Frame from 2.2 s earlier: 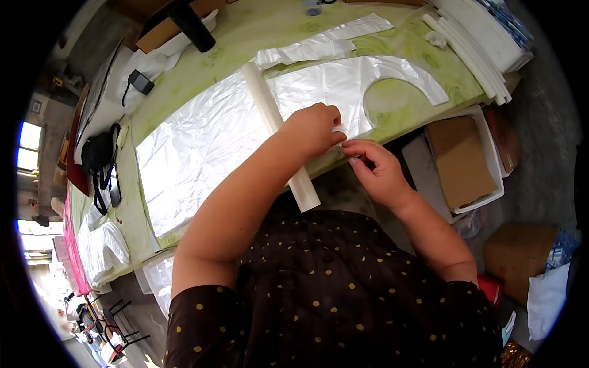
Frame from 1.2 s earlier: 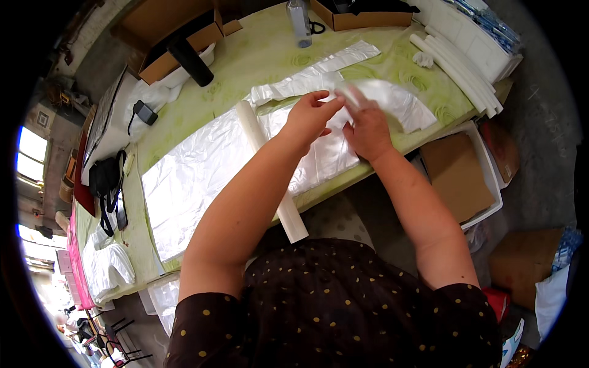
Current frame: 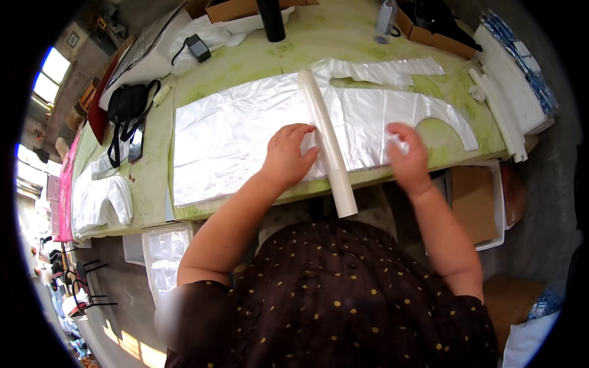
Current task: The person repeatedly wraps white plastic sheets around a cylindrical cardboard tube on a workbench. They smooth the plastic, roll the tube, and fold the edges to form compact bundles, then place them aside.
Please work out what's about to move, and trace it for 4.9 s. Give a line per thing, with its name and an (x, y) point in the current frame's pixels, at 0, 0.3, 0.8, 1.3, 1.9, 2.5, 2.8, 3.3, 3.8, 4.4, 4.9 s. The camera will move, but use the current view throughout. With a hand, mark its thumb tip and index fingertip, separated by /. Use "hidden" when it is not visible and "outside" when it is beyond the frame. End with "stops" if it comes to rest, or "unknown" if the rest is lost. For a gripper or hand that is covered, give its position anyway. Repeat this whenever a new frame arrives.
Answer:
cylindrical cardboard tube: (329, 140) (321, 140) (303, 142) (305, 144) (299, 145) (299, 146) (301, 173) (301, 146) (301, 160) (306, 148) (304, 146)
white plastic bag sheet: (258, 133) (248, 132) (248, 132) (250, 132) (245, 136) (247, 134) (238, 139) (243, 137) (237, 133) (238, 138) (252, 126)
left hand: (314, 149)/(311, 131) (304, 148)/(304, 129) (312, 161)/(311, 142) (309, 162)/(309, 142) (295, 163)/(297, 143) (292, 161)/(296, 142) (290, 160)/(294, 140) (292, 162)/(296, 143) (291, 166)/(287, 148) (301, 175)/(293, 143) (301, 174)/(289, 133)
right hand: (391, 144)/(391, 130) (329, 187)/(321, 173) (338, 150)/(338, 129) (310, 116)/(314, 89) (334, 110)/(351, 89) (340, 91)/(362, 67) (276, 139)/(270, 102) (367, 90)/(372, 78) (286, 172)/(271, 143) (322, 150)/(316, 137) (331, 86)/(343, 65)

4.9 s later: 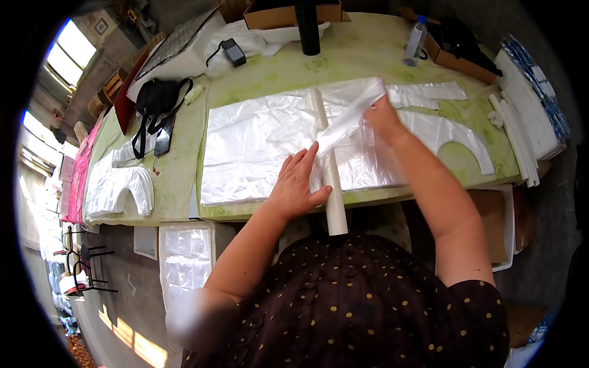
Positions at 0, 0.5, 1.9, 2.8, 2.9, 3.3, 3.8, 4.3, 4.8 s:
cylindrical cardboard tube: (329, 161) (324, 161) (254, 169) (189, 162) (195, 163) (289, 172) (313, 166) (331, 184) (367, 206)
white plastic bag sheet: (281, 138) (270, 144) (245, 152) (190, 152) (194, 149) (281, 149) (304, 153) (322, 173) (314, 160)
left hand: (326, 187)/(316, 147) (323, 192)/(313, 152) (254, 201)/(258, 170) (195, 174)/(177, 165) (199, 163)/(197, 163) (281, 158)/(293, 147) (320, 162)/(306, 141) (281, 124)/(279, 125) (274, 121)/(273, 123)
right hand: (357, 105)/(368, 85) (469, 124)/(478, 115) (321, 240)/(315, 236) (339, 236)/(334, 232) (341, 234)/(337, 229) (307, 238)/(308, 185) (336, 233)/(334, 190) (367, 249)/(358, 206) (414, 275)/(410, 234)

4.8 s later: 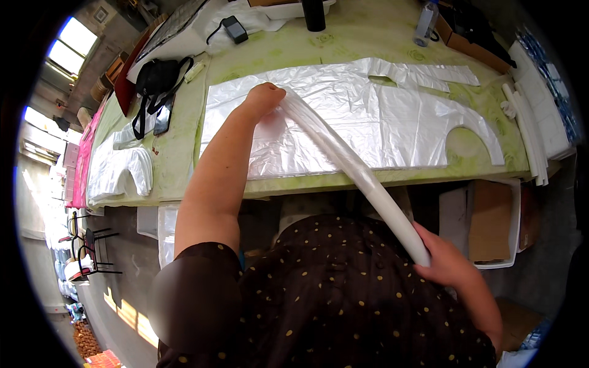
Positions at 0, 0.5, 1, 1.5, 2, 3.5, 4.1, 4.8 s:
cylindrical cardboard tube: (373, 189) (415, 214) (354, 123) (381, 88) stops
white plastic bag sheet: (322, 136) (320, 136) (329, 155) (335, 164) (327, 132) (339, 146) (343, 147) (330, 204)
left hand: (281, 94)/(281, 96) (305, 108)/(290, 78) (318, 194)/(343, 166) (330, 196)/(351, 180) (321, 163)/(302, 124) (326, 154)/(319, 127) (340, 164)/(337, 134) (327, 197)/(335, 188)
right hand: (416, 268)/(415, 223) (437, 278)/(436, 253) (405, 143)/(404, 121) (359, 179)/(350, 155) (332, 145)/(336, 147) (351, 153)/(359, 156) (350, 153)/(349, 131) (341, 202)/(340, 179)

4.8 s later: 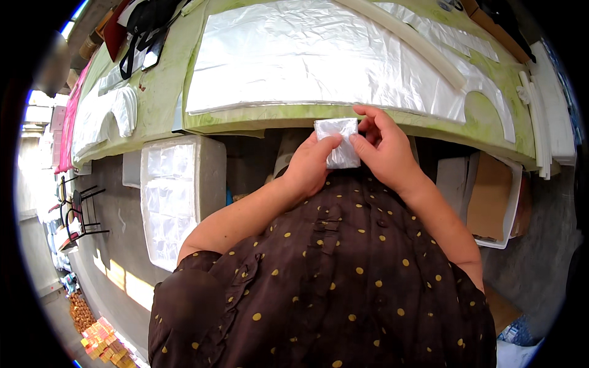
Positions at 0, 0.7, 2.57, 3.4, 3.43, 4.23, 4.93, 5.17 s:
cylindrical cardboard tube: (407, 34) (407, 34) (405, 35) (381, 70) stops
white plastic bag sheet: (338, 143) (325, 129) hidden hidden hidden hidden hidden hidden
white plastic bag sheet: (336, 60) (336, 60) (336, 60) (353, 60) (350, 62) (362, 61) (345, 56) (292, 66)
left hand: (335, 134)/(343, 126) (318, 141)/(314, 119) (193, 97)/(192, 85) (429, 102)/(430, 91) (429, 103)/(428, 93) (425, 85)/(415, 82) (347, 15)/(341, 4) (211, 54)/(204, 46)
right hand: (353, 140)/(353, 114) (341, 145)/(347, 119) (440, 91)/(440, 64) (430, 125)/(427, 112) (431, 127)/(429, 116) (459, 86)/(470, 68) (464, 107)/(477, 82) (450, 99)/(453, 78)

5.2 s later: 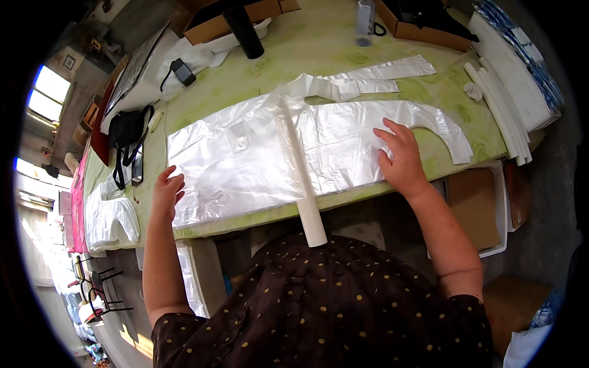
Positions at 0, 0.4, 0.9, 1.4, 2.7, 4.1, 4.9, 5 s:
cylindrical cardboard tube: (298, 170) (298, 170) (298, 170) (298, 170) (195, 196) (251, 213) (261, 166) (275, 172)
white plastic bag sheet: (253, 161) (253, 161) (259, 147) (248, 159) (203, 172) (264, 173) (278, 148) (290, 158)
left hand: (179, 174)/(173, 165) (273, 162)/(268, 142) (287, 168)/(279, 139) (287, 167)/(279, 138) (196, 204)/(189, 178) (260, 211)/(248, 185) (271, 171)/(241, 136) (271, 147)/(250, 119)
right hand: (382, 152)/(378, 131) (323, 137)/(316, 125) (323, 82)/(327, 63) (472, 99)/(476, 92) (310, 231)/(303, 227) (274, 226)/(280, 231) (302, 214)/(303, 194) (315, 217)/(317, 196)

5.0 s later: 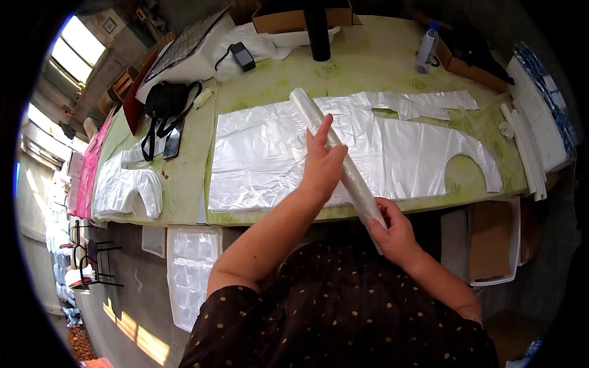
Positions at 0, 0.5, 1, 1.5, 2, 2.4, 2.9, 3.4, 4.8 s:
cylindrical cardboard tube: (345, 170) (368, 190) (379, 202) (432, 260) (384, 185) (398, 122) (402, 127) stops
white plastic bag sheet: (341, 164) (363, 183) (361, 179) (352, 173) (360, 201) (358, 196) (364, 195) (354, 166) (363, 181)
left hand: (339, 147)/(320, 115) (326, 123)/(324, 124) (325, 123)/(325, 128) (326, 112)/(318, 103) (346, 230)/(369, 203) (348, 221)/(371, 205) (355, 211)/(361, 185) (356, 191)/(354, 152) (346, 191)/(343, 189)
right hand: (369, 222)/(372, 202) (389, 236)/(389, 219) (400, 267)/(408, 238) (445, 312)/(447, 293) (437, 207)/(439, 186) (427, 150)/(431, 130) (369, 200)/(367, 192) (361, 174)/(367, 177) (372, 193)/(380, 193)

